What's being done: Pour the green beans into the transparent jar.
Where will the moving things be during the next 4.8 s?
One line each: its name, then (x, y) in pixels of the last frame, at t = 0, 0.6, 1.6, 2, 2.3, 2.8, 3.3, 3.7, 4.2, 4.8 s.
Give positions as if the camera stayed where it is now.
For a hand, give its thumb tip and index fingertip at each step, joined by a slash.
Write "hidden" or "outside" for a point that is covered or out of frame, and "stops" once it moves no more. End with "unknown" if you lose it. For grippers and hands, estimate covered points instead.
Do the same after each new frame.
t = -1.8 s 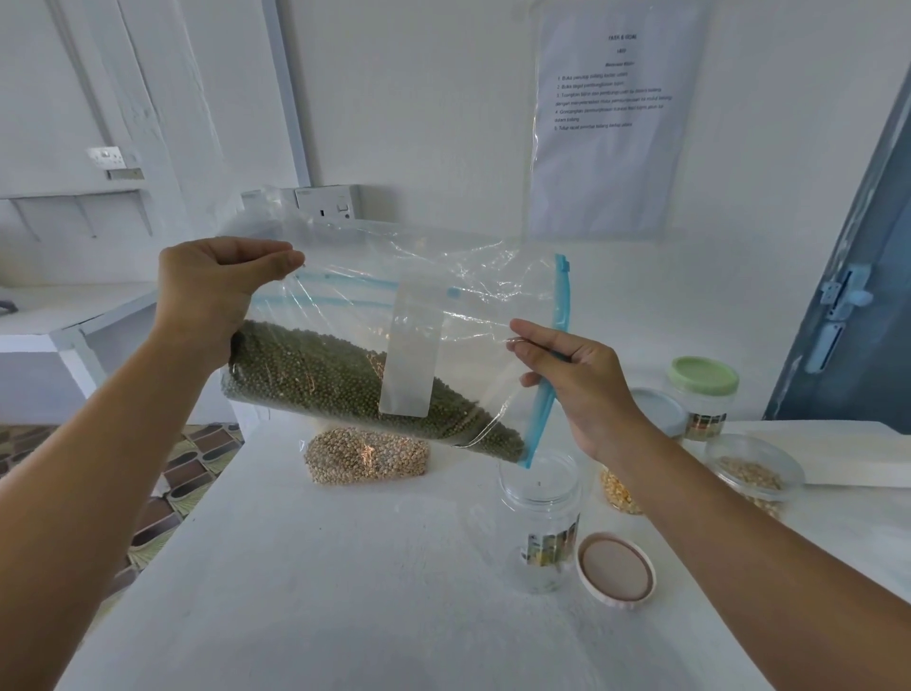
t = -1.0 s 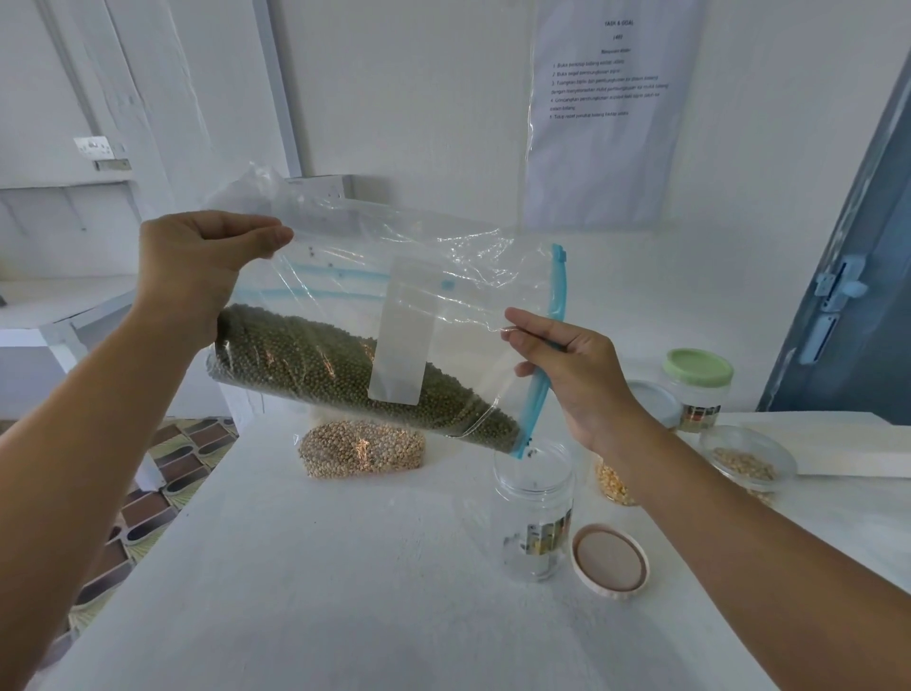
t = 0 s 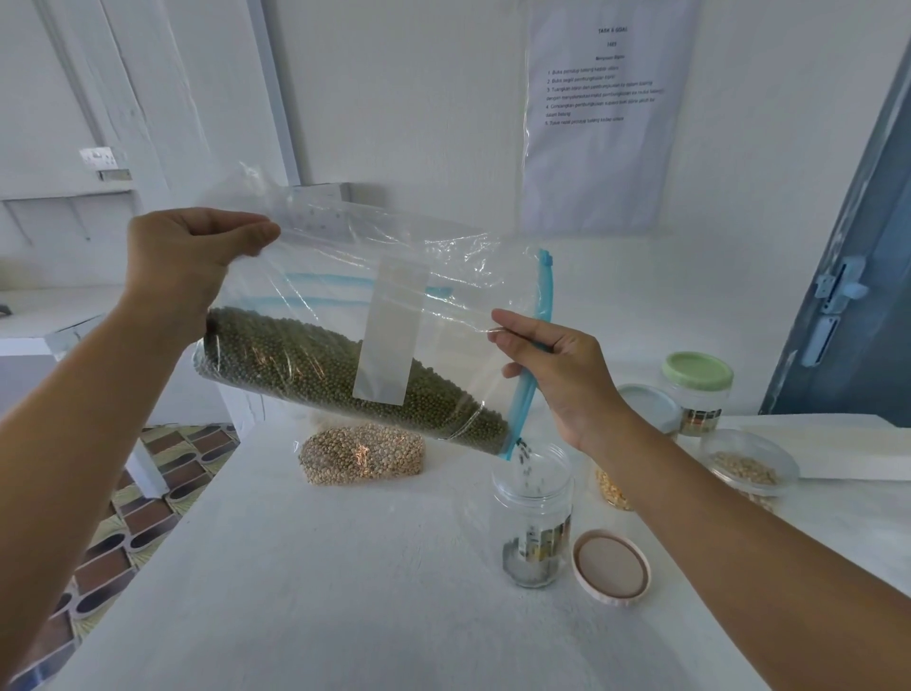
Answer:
left hand: (279, 223)/(261, 213) (280, 226)/(264, 216) (296, 243)/(276, 214) (295, 234)/(273, 207) (292, 231)/(272, 206) (293, 227)/(271, 201) (288, 220)/(267, 197) (292, 221)/(272, 198) stops

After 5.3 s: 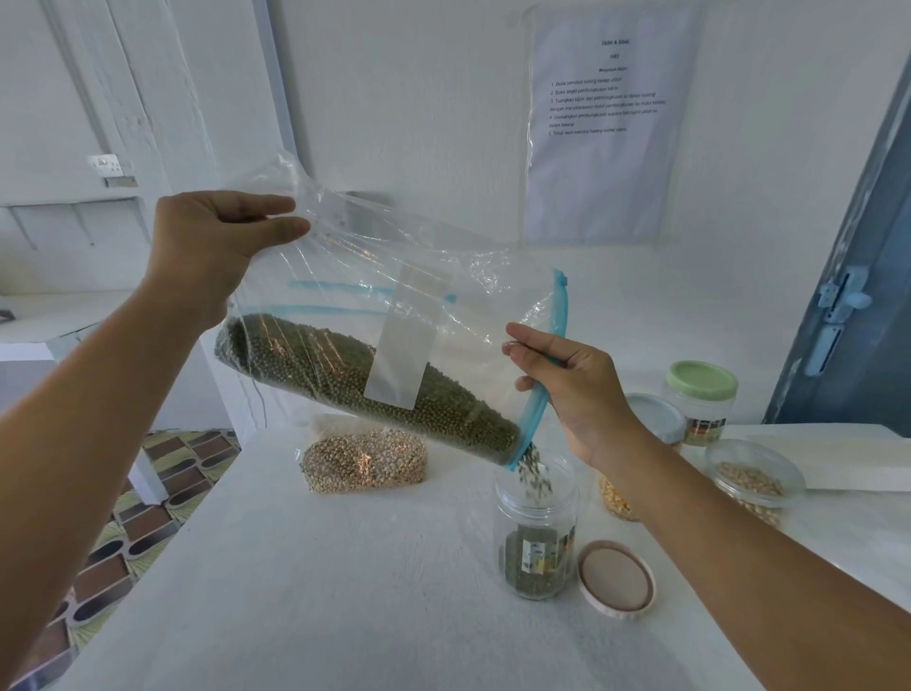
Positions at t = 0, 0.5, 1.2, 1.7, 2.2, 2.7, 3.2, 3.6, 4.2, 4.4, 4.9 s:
left hand: (306, 220)/(286, 198) (302, 217)/(281, 192) (308, 214)/(288, 192) (305, 211)/(285, 188) (306, 209)/(287, 186) (306, 209)/(287, 186) (308, 204)/(288, 181) (307, 206)/(287, 184) (311, 208)/(290, 182) (312, 205)/(292, 182) (319, 207)/(296, 184)

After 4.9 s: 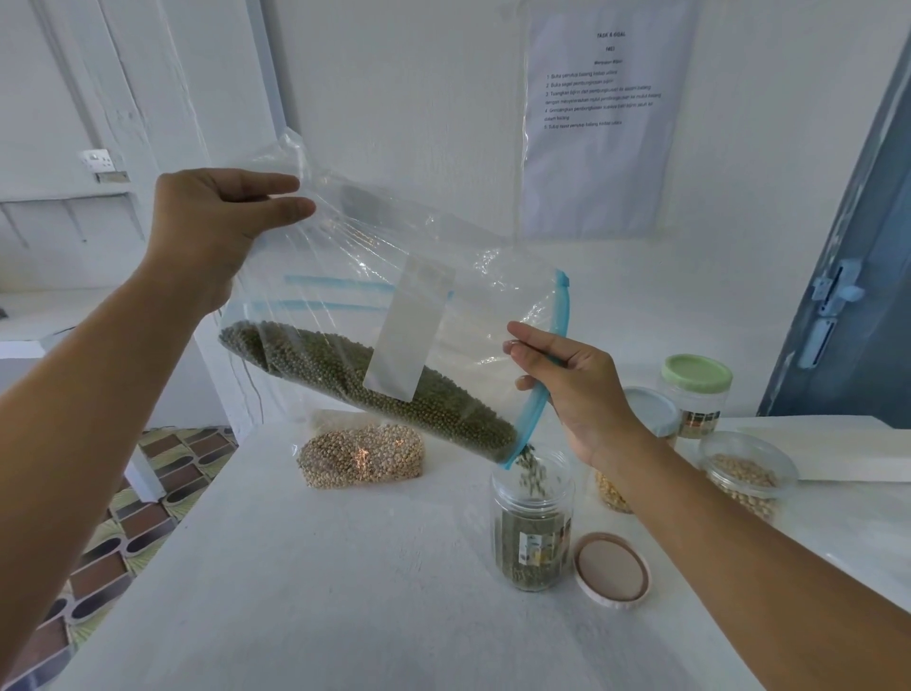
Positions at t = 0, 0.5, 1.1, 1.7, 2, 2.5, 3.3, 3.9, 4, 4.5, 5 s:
left hand: (313, 201)/(290, 178) (314, 202)/(294, 177) (316, 202)/(295, 178) (312, 200)/(292, 176) (312, 198)/(293, 173) (320, 190)/(298, 166) (325, 186)/(304, 161) stops

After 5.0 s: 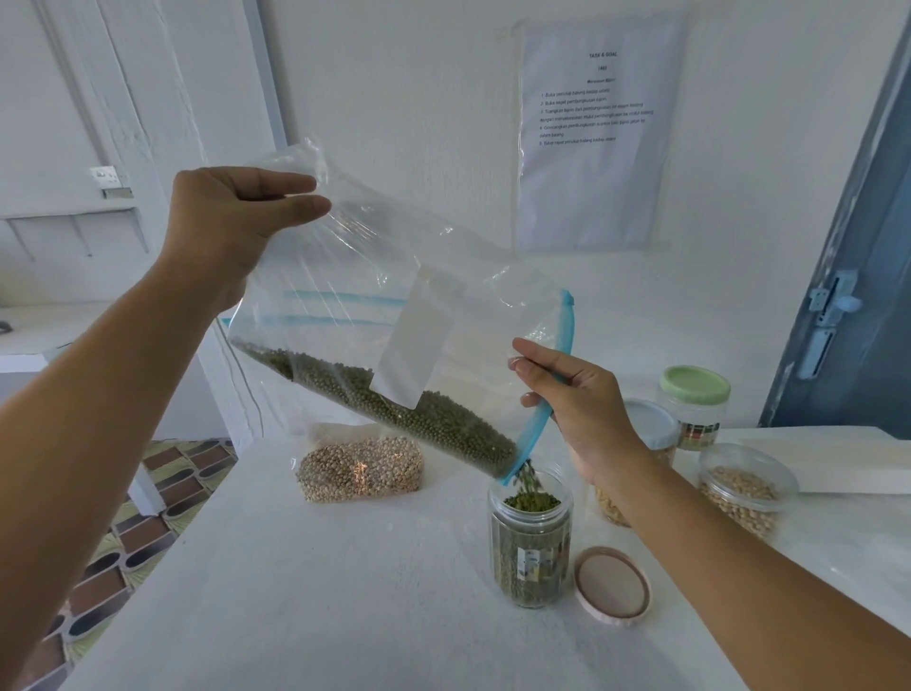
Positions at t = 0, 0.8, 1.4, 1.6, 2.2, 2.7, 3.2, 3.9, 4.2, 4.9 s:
left hand: (326, 200)/(308, 178) (326, 196)/(306, 172) (327, 191)/(308, 166) (328, 191)/(308, 166) (332, 187)/(314, 164) (336, 187)/(318, 164) (334, 181)/(315, 159) stops

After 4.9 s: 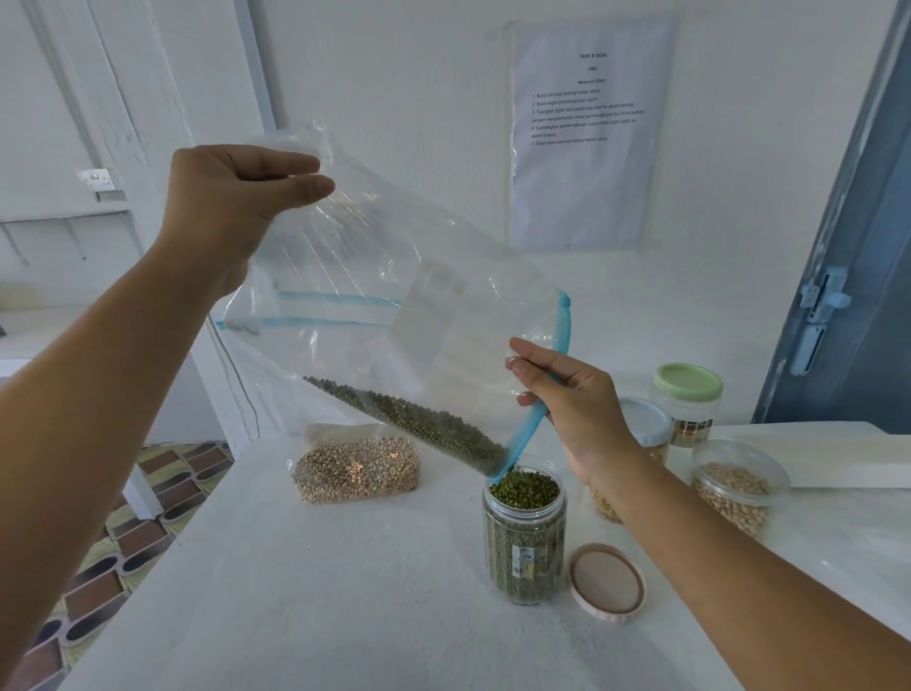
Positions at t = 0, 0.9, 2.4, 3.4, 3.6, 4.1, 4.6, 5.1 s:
clear zip bag of green beans: (394, 328) (396, 328) (399, 350) (396, 405) (396, 414) (402, 414) (406, 423) (411, 432)
left hand: (331, 181)/(311, 157) (328, 183)/(310, 161) (301, 252)/(287, 237) (284, 363)/(277, 357) (286, 393)/(288, 385) (325, 409)/(323, 399) (453, 365)/(458, 370) (440, 359)/(449, 347)
right hand: (516, 366)/(514, 343) (517, 366)/(515, 344) (514, 363)/(511, 343) (485, 370)/(477, 349) (487, 376)/(477, 356) (488, 381)/(477, 363) (489, 394)/(478, 382) (513, 466)/(491, 419)

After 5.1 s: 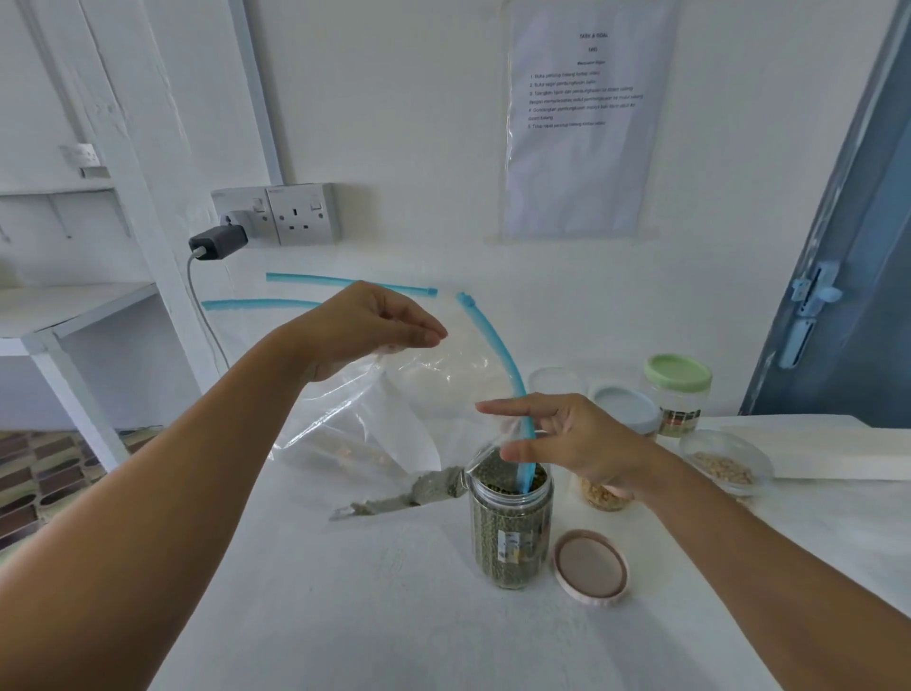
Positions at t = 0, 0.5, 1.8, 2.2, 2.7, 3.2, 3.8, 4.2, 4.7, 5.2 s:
clear zip bag of green beans: (399, 416) (389, 422) (384, 438) (383, 437) (381, 439) (379, 437) (370, 439) (365, 436) (340, 428) (319, 442)
left hand: (429, 342)/(439, 331) (407, 342)/(412, 331) (379, 359)/(387, 353) (378, 358)/(385, 353) (368, 361)/(375, 355) (355, 359)/(360, 352) (331, 368)/(337, 359) (316, 367)/(323, 356) (258, 376)/(273, 358) (231, 408)/(252, 392)
right hand: (501, 451)/(479, 404) (513, 436)/(479, 388) (492, 450)/(457, 391) (508, 457)/(461, 387) (498, 446)/(462, 399) (493, 411)/(465, 405) (485, 415)/(455, 397) (481, 398)/(453, 395) (458, 333)/(421, 340) (390, 396)/(366, 378)

